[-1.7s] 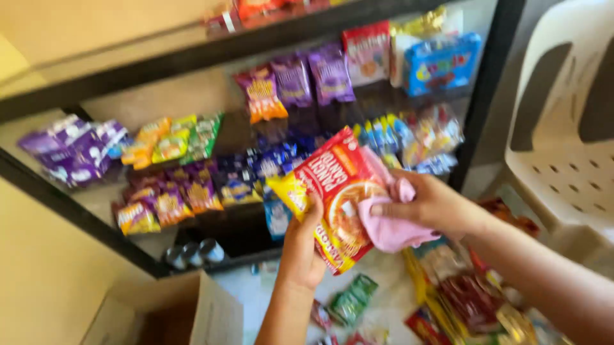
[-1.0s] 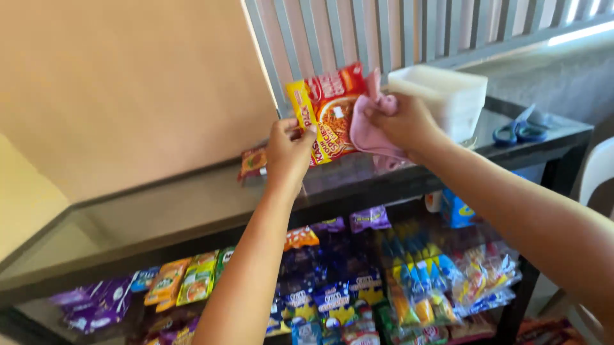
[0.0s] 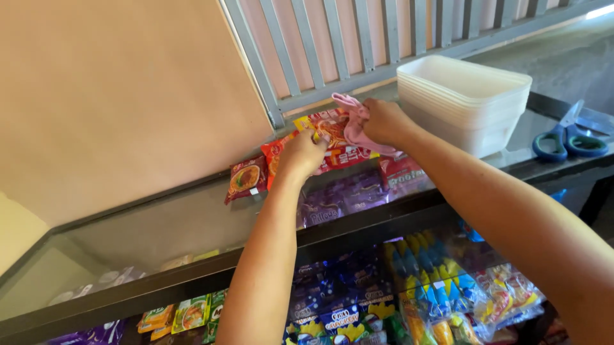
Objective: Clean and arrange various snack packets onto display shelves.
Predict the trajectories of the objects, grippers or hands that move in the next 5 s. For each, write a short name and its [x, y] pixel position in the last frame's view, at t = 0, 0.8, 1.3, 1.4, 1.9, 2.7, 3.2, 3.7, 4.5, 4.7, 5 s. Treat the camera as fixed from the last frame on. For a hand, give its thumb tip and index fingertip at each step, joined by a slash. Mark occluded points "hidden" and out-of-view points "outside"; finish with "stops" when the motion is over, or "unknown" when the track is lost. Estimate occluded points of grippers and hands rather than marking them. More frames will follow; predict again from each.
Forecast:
pink cleaning cloth: [359, 129] [403, 144] [450, 340] outside outside outside outside outside outside outside outside
left hand: [327, 136]/[314, 132] [325, 161]/[319, 148] [405, 324]/[403, 308] outside outside outside outside outside outside outside outside
right hand: [361, 117]/[362, 112] [399, 124]/[393, 105] outside/[452, 325] outside outside outside outside outside outside outside outside

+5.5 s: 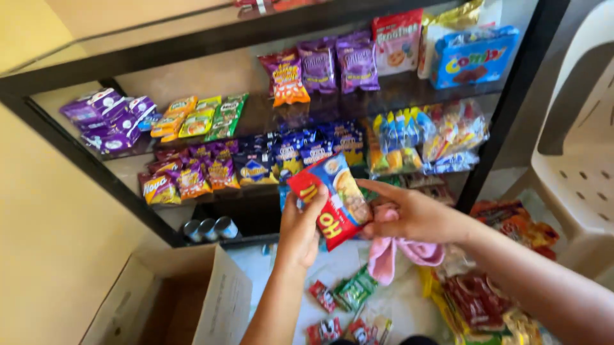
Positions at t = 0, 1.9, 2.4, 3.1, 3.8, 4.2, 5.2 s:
pink cleaning cloth: [395, 249] [263, 31] [304, 115] [342, 191] [315, 292] [307, 251] [331, 216]
small red coffee sachet: [322, 295] [322, 295] [322, 295] [322, 295] [297, 285] [291, 260] [290, 216]
left hand: [320, 191]/[313, 181] [234, 38]/[242, 41] unknown
right hand: [371, 232]/[353, 183] [250, 11]/[251, 23] unknown

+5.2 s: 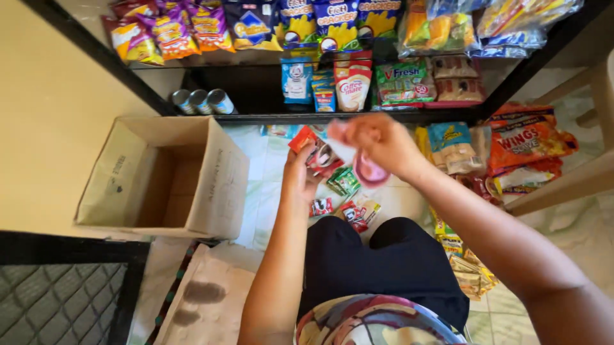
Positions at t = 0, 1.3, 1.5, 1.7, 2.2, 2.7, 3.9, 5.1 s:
pink cleaning cloth: [365, 161] [359, 116] [377, 123] [415, 138] [433, 3] outside outside [336, 213]
small red coffee sachet: [316, 152] [318, 134] [318, 137] [324, 107] hidden hidden hidden hidden
small red coffee sachet: [321, 206] [321, 206] [321, 206] [321, 206] [321, 206] [321, 206] [321, 206] [313, 225]
left hand: [308, 143]/[308, 137] [309, 124]/[315, 121] [312, 129]/[311, 120] [313, 104]/[309, 90] outside unknown
right hand: [353, 135]/[349, 134] [360, 138]/[352, 123] [371, 134]/[380, 128] [371, 124]/[367, 97] outside outside outside [324, 198]/[326, 193]

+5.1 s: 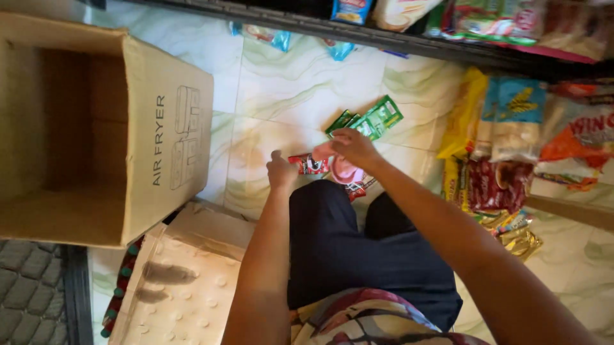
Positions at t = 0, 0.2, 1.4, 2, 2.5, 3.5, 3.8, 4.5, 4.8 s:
pink cleaning cloth: [342, 165] [327, 159] [361, 208] [388, 255] [380, 215] [408, 207] [371, 197] [403, 145] [447, 181]
small red coffee sachet: [309, 164] [310, 162] [308, 158] [313, 179] [340, 208] [358, 196] [342, 187] [384, 208] [391, 198]
left hand: [296, 162]/[278, 151] [310, 162]/[302, 165] [292, 124]/[302, 132] [286, 127]/[300, 139] [331, 147]/[340, 152] [331, 151]/[347, 119] [328, 143]/[323, 111] [362, 149]/[376, 138] [337, 119]/[340, 101]
right hand: [331, 144]/[334, 134] [319, 147]/[315, 138] [332, 190]/[327, 176] [359, 230]/[344, 216] [358, 191]/[351, 159] [397, 194]/[393, 163] [365, 227]/[364, 195] [403, 182]/[408, 149] [464, 129]/[462, 137]

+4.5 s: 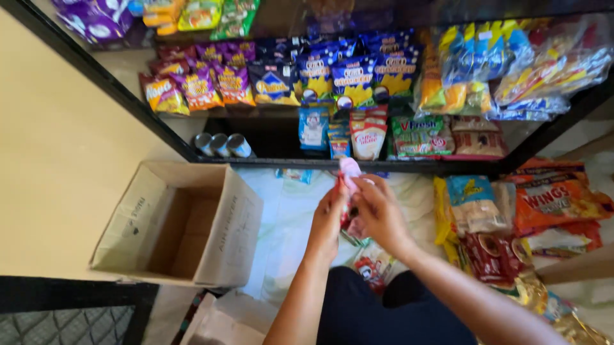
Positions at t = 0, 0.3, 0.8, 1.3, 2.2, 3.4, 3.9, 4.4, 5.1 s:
pink cleaning cloth: [351, 177] [397, 212] [472, 60] outside outside [421, 201] [374, 283] [377, 276] [385, 261]
small red coffee sachet: [343, 199] [337, 183] outside outside outside hidden hidden hidden hidden
small red coffee sachet: [368, 272] [368, 272] [368, 272] [368, 272] [368, 272] [368, 272] [368, 272] [351, 262] [343, 218]
left hand: [337, 189]/[347, 190] [321, 172]/[325, 172] outside outside outside [357, 157]/[359, 151] [360, 269]/[347, 265] [353, 267]/[349, 269] [331, 216]/[341, 219]
right hand: [357, 196]/[355, 180] [389, 177]/[397, 187] [457, 19]/outside outside outside [397, 176]/[395, 165] [361, 264]/[361, 262] [363, 259]/[364, 258] [364, 242]/[362, 231]

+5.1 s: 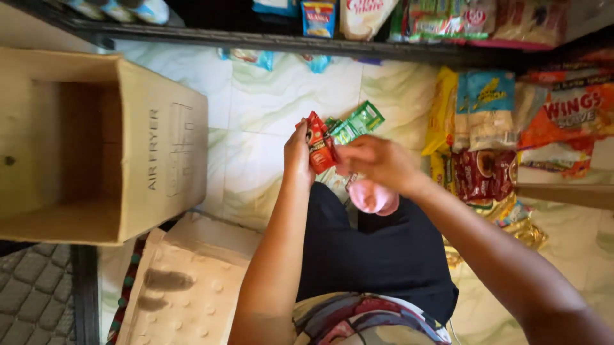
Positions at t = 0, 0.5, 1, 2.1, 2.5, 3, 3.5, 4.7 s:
pink cleaning cloth: [369, 190] [362, 204] [380, 187] [368, 216] [401, 160] [367, 192] [366, 204] [432, 193]
small red coffee sachet: [319, 143] [331, 174] [341, 185] [340, 184] [374, 205] [353, 196] [348, 182] [366, 188]
left hand: [303, 120]/[317, 122] [315, 124]/[325, 128] [321, 128]/[330, 141] [319, 137]/[340, 153] [351, 172]/[356, 132] [329, 141]/[344, 137] [332, 129]/[333, 125] [332, 119]/[341, 113]
right hand: [346, 165]/[343, 150] [350, 179]/[339, 158] [371, 155]/[365, 138] [353, 193]/[353, 172] [384, 135]/[378, 120] [359, 163]/[355, 138] [357, 185]/[351, 162] [422, 156]/[433, 134]

